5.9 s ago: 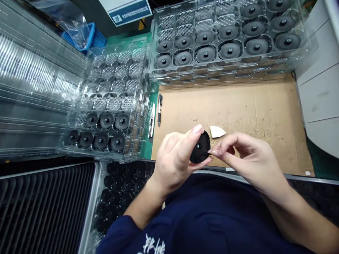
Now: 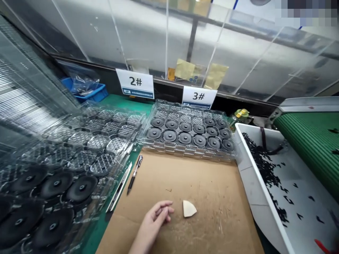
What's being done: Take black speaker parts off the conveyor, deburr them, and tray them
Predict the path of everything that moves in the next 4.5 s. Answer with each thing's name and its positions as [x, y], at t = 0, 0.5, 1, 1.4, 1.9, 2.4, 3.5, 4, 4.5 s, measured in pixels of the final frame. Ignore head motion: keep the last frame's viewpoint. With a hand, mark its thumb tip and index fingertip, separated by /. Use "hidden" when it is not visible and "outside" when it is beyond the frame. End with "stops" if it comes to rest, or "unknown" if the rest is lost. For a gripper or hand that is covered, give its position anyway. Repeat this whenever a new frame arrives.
black oval speaker part: hidden hidden [212, 224] [168, 238] [163, 217] [165, 198] stops
white wedge sponge: [189, 209] [189, 209] [189, 209] [189, 209] [191, 209] [185, 202] [170, 209] [166, 192] [174, 204]
left hand: [170, 207]/[171, 204] [162, 200]/[163, 197] [188, 249]/[188, 211] outside/[166, 218] [153, 216]/[161, 202] [162, 201]/[160, 189] [165, 203]/[162, 190] stops

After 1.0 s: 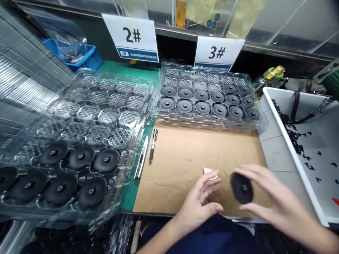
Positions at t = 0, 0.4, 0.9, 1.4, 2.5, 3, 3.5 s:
black oval speaker part: [242, 188] [197, 198] [188, 182] [186, 166] stops
white wedge sponge: [208, 171] [208, 171] [211, 174] [206, 168] [193, 175] [186, 161] [196, 170]
left hand: [221, 208]/[215, 177] [194, 212]/[192, 182] [180, 181]/[183, 169] [185, 168]/[180, 158] [188, 170]/[181, 159] stops
right hand: [233, 209]/[230, 178] [194, 217]/[195, 183] [210, 182]/[211, 172] [206, 168]/[202, 164] [196, 169]/[192, 167] [193, 164]/[188, 163] [200, 168]/[194, 166]

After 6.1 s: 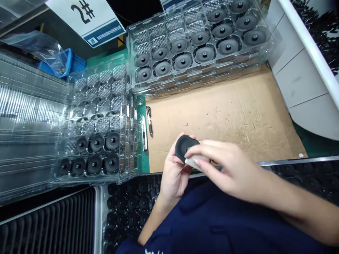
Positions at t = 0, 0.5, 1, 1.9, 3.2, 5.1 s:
black oval speaker part: [186, 148] [192, 154] [199, 162] [192, 161] [176, 151] hidden
white wedge sponge: [194, 162] [187, 148] [210, 129] hidden [206, 140] hidden
right hand: [191, 158]/[181, 157] [208, 157]/[191, 154] [214, 133]/[204, 129] [198, 153]/[184, 153] [216, 152]/[203, 141] [188, 163]/[176, 161]

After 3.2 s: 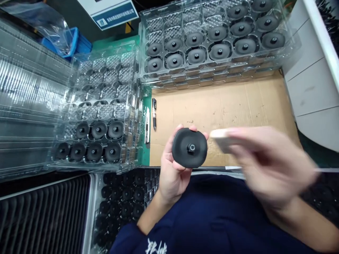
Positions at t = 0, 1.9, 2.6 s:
black oval speaker part: [190, 147] hidden [201, 156]
white wedge sponge: [222, 140] hidden [223, 114]
left hand: [191, 160]/[181, 130] [210, 159]/[211, 149] [198, 162]/[188, 130]
right hand: [229, 153]/[220, 140] [201, 161]/[188, 158] [228, 138]/[221, 130]

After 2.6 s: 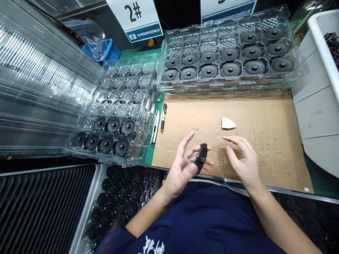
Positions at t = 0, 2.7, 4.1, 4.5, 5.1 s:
left hand: [197, 162]/[193, 133] [18, 234]/[26, 221] unknown

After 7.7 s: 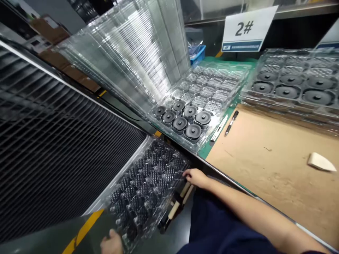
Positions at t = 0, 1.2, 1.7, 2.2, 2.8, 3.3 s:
black oval speaker part: hidden hidden hidden outside [279, 173] [266, 151]
white wedge sponge: [320, 162] [320, 162] [320, 162] [320, 162] [320, 162] [303, 160]
clear plastic tray: [146, 190] [166, 164] stops
left hand: [119, 216]/[111, 215] [259, 156]/[271, 153] [265, 160]/[275, 155] [332, 197]/[338, 181] [270, 159]/[282, 173] [263, 149]/[259, 143]

